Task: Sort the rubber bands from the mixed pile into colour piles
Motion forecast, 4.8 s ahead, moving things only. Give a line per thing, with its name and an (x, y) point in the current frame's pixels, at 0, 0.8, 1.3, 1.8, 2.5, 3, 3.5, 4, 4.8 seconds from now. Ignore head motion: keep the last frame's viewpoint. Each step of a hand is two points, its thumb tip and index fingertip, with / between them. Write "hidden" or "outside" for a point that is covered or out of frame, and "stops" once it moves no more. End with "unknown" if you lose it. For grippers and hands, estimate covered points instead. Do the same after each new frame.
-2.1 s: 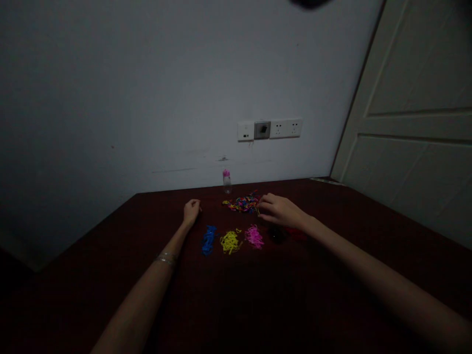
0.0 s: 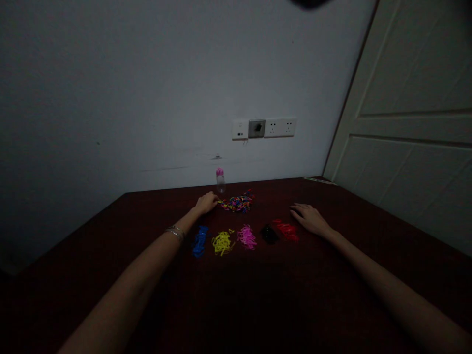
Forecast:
yellow rubber band: (219, 202) (217, 199) (220, 228) hidden hidden hidden hidden hidden hidden
left hand: (217, 202)/(220, 202) (216, 199)/(217, 199) (216, 232)/(219, 231) (216, 217)/(218, 217) (190, 202)/(193, 201) stops
right hand: (292, 212)/(290, 208) (292, 212)/(290, 208) (292, 212)/(290, 208) (292, 213)/(290, 208) (292, 212)/(290, 207) (279, 208)/(275, 205) (250, 210)/(250, 210) (251, 209)/(250, 209) (258, 206)/(257, 207)

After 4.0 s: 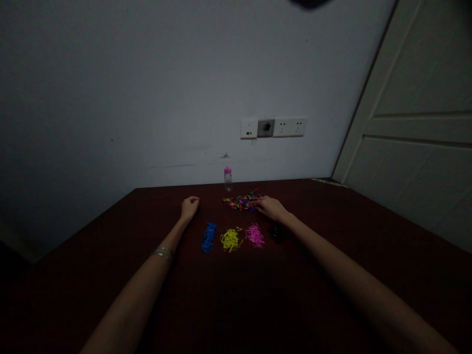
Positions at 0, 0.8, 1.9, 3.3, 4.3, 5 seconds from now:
yellow rubber band: hidden hidden (226, 200) (226, 200) (223, 195) (226, 212)
left hand: (197, 201)/(200, 200) (197, 201)/(200, 200) (201, 202)/(203, 201) (222, 199)/(222, 201) (221, 195)/(220, 197) (218, 214)/(223, 215)
right hand: (257, 208)/(257, 209) (266, 205)/(264, 206) (280, 209)/(277, 211) (302, 208)/(299, 209) stops

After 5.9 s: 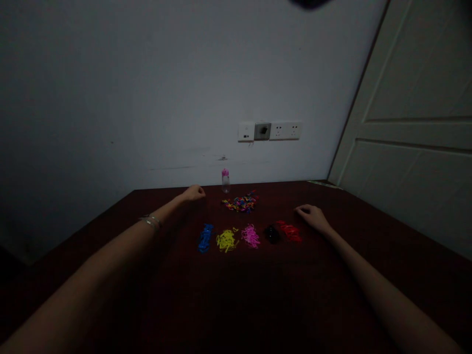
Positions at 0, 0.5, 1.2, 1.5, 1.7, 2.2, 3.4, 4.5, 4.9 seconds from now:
left hand: (204, 198)/(204, 201) (200, 200)/(202, 203) (198, 199)/(200, 201) (199, 200)/(201, 202) (199, 200)/(202, 203) (200, 200)/(202, 203) (202, 201)/(204, 204) (227, 206)/(227, 207) (227, 197)/(227, 198)
right hand: (297, 210)/(295, 212) (298, 210)/(295, 211) (262, 208)/(258, 205) (258, 210)/(255, 208) (258, 211)/(254, 209) (263, 207)/(259, 206) (297, 217)/(294, 213) stops

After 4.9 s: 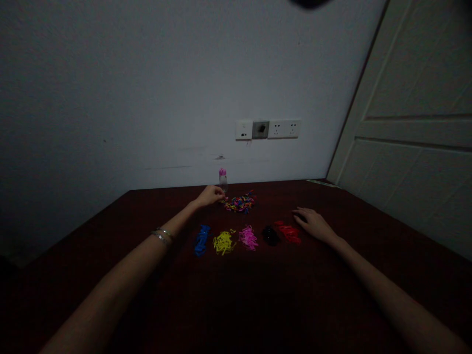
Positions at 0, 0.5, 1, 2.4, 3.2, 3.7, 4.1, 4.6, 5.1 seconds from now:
pink rubber band: (225, 197) (243, 226) (248, 229) hidden hidden hidden hidden hidden hidden
red rubber band: hidden hidden hidden hidden (256, 199) (256, 197) (268, 211) (284, 225) hidden
left hand: (224, 197)/(224, 198) (241, 225)/(243, 227) (246, 230)/(247, 229) (198, 197)/(201, 201) stops
right hand: (295, 217)/(292, 212) (295, 217)/(293, 212) (295, 217)/(292, 212) (276, 209)/(273, 207) (258, 203)/(256, 204) (256, 200)/(257, 203) (269, 210)/(270, 212) (289, 226)/(287, 227) (305, 214)/(299, 212)

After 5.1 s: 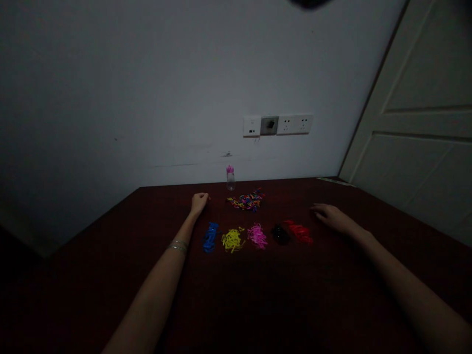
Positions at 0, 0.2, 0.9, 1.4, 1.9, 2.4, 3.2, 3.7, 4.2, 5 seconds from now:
black rubber band: hidden hidden hidden hidden (225, 200) (225, 200) (275, 224) (281, 229) hidden hidden
left hand: (207, 196)/(210, 199) (209, 196)/(212, 200) (224, 204)/(228, 201) (224, 202)/(225, 203) (222, 201)/(224, 202) (223, 201)/(224, 203) (272, 224)/(273, 225) (275, 229)/(279, 231) (225, 198)/(227, 198) (216, 200)/(217, 199)
right hand: (315, 213)/(309, 211) (317, 213)/(310, 210) (317, 215)/(310, 210) (317, 215)/(310, 210) (316, 214)/(310, 210) (317, 214)/(310, 209) (315, 213)/(310, 209) (316, 213)/(309, 209) (316, 213)/(310, 209) (291, 210)/(285, 206)

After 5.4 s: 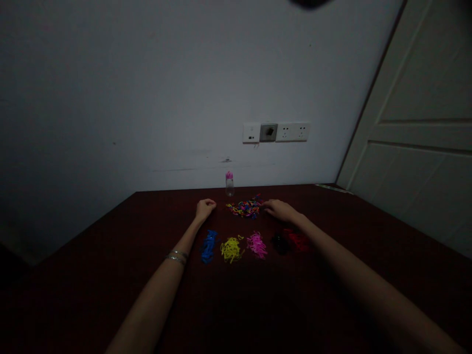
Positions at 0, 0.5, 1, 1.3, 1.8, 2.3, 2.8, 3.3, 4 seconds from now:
black rubber band: hidden hidden hidden (265, 204) (263, 206) (263, 200) (280, 221) (278, 230) hidden
right hand: (266, 210)/(261, 208) (262, 210)/(260, 208) (262, 208)/(262, 209) (269, 206)/(268, 208) (267, 208)/(266, 211) (266, 201)/(263, 201) (282, 222)/(280, 219) (281, 229)/(278, 226) (308, 216)/(304, 215)

